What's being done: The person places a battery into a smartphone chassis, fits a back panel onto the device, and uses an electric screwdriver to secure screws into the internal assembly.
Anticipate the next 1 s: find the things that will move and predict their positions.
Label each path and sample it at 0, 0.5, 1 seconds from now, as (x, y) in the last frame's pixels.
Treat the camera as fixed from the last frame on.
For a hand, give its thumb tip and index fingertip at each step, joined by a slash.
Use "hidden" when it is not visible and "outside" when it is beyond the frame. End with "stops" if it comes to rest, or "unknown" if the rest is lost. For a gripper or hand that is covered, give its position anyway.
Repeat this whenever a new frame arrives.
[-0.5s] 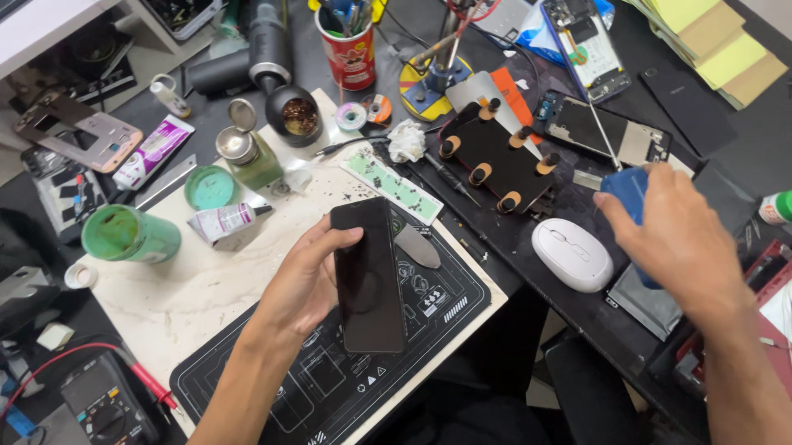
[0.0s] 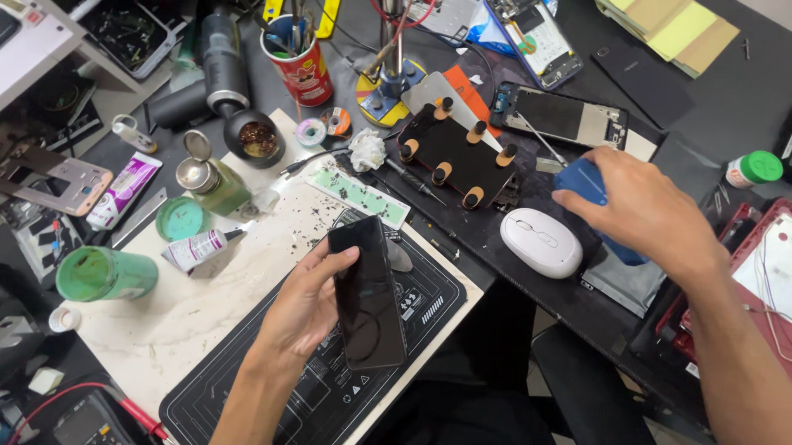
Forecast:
black smartphone: (368, 294) (339, 306) (327, 334)
blue squeeze bottle with needle tip: (600, 208) (584, 219) hidden
left hand: (352, 252)/(363, 236) (347, 272)/(342, 244) (350, 310)/(339, 272)
right hand: (559, 197)/(590, 169) (546, 207)/(580, 175) (467, 220)/(500, 131)

